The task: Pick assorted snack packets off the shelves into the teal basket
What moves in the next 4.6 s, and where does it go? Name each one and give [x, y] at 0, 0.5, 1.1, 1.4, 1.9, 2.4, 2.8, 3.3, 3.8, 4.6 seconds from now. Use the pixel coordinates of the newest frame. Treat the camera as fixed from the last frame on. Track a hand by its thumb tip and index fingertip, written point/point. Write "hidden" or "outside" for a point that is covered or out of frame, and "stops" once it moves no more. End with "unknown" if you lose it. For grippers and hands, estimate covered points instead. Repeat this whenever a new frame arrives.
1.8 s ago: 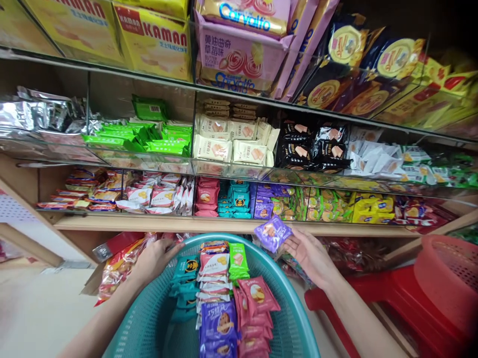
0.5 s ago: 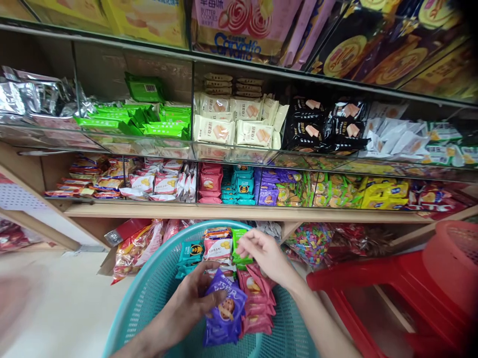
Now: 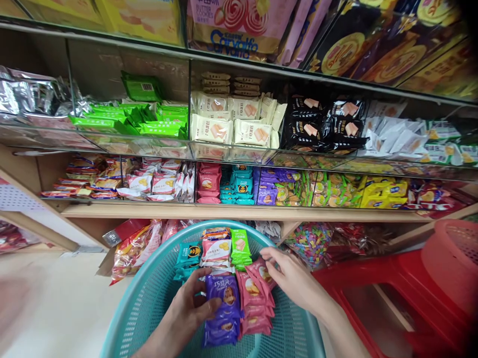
pink snack packet: [263, 273] [264, 275] [262, 281] [252, 284] [255, 282] [253, 279] [256, 283] [256, 283] [256, 283] hidden
pink snack packet: [210, 170] [210, 170] [210, 170] [210, 170] [210, 170] [210, 170] [210, 170] [210, 170] [212, 179] [255, 284]
left hand: [222, 298]/[215, 274] [216, 306]/[211, 283] [216, 306]/[210, 289] [215, 312]/[210, 293] [215, 312]/[213, 293] [203, 277]/[197, 282] [162, 265]/[155, 255] [161, 266]/[156, 254] stops
right hand: [269, 263]/[258, 257] [285, 288]/[259, 246] [273, 288]/[252, 244] [265, 297]/[246, 247] [261, 303]/[253, 246] [262, 280]/[260, 234] [239, 198]/[236, 197] [221, 179]/[218, 182] [227, 176]/[224, 181] [267, 269]/[272, 274]

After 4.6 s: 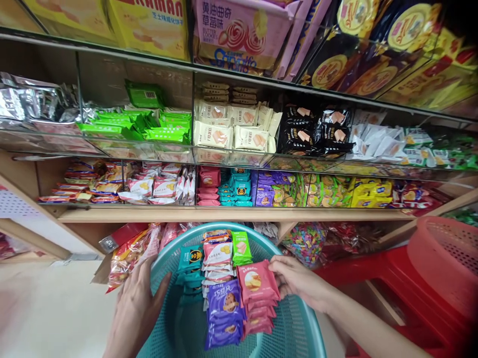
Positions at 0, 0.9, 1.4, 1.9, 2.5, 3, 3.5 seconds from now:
teal plastic basket: [224, 303] [223, 286] [223, 283] [223, 280] [223, 281] [223, 288] [220, 295]
pink snack packet: [257, 281] [254, 272] stops
purple cookie packet: hidden hidden hidden hidden [289, 181] [280, 223] [216, 284]
right hand: [267, 267]/[272, 271] [284, 207]/[287, 210] [281, 171]/[280, 174] [283, 170]/[280, 172] [292, 174]/[294, 176] [287, 238]/[287, 245] [218, 315]/[221, 322]

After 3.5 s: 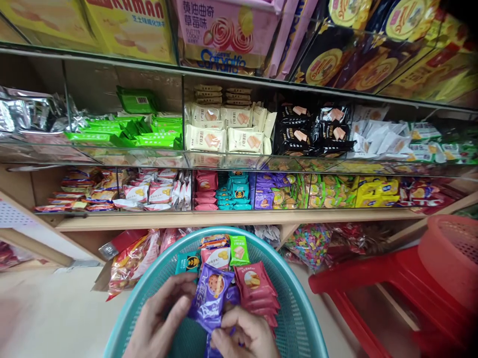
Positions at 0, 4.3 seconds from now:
purple cookie packet: [211, 295] [225, 299]
left hand: [188, 294]/[195, 278] [206, 294]/[210, 280]
right hand: [212, 331]/[216, 338] [289, 230]/[293, 239]

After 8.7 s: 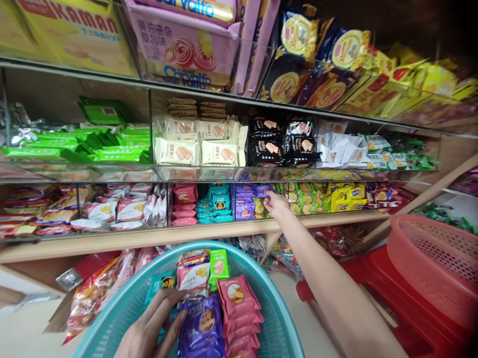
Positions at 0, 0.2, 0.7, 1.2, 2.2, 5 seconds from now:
teal plastic basket: [190, 316] [190, 316] [190, 316] [190, 316] [190, 316] [180, 345]
purple cookie packet: [263, 191] [265, 193] [272, 214] [204, 313] [193, 316] [184, 308]
left hand: [183, 320]/[190, 293] [179, 313]/[186, 287] [177, 315]/[185, 291] outside/[190, 288] [189, 339]/[188, 289] [125, 274]/[125, 280]
right hand: [270, 187]/[268, 190] [271, 188]/[269, 190] [275, 213]/[279, 215] [206, 311]/[209, 302] [232, 304]/[230, 295] [272, 307]/[271, 287]

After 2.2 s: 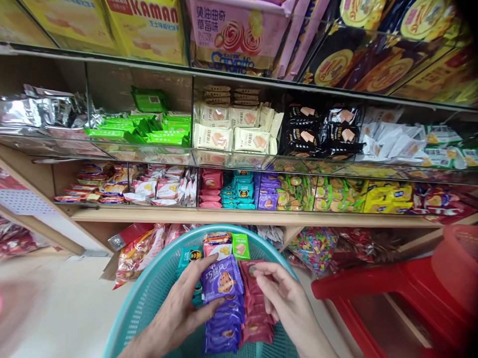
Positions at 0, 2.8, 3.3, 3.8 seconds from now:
teal plastic basket: [215, 308] [207, 302] [211, 271] [212, 279]
purple cookie packet: [222, 279] [214, 272] stops
left hand: [217, 297]/[218, 257] [163, 239]/[162, 245] [176, 232]/[174, 244] [175, 233]/[174, 241]
right hand: [258, 274]/[254, 269] [291, 288]/[290, 272] unknown

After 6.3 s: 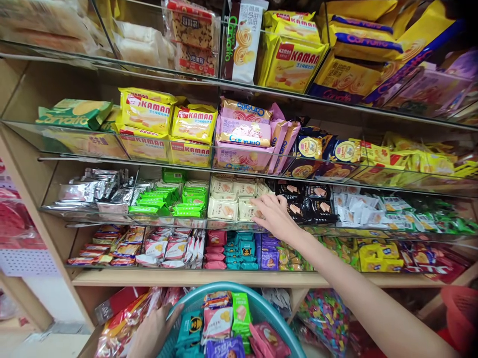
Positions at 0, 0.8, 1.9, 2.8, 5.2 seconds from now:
cream wafer packet: [249, 210] outside outside outside hidden
right hand: [255, 216]/[251, 205] outside outside outside outside

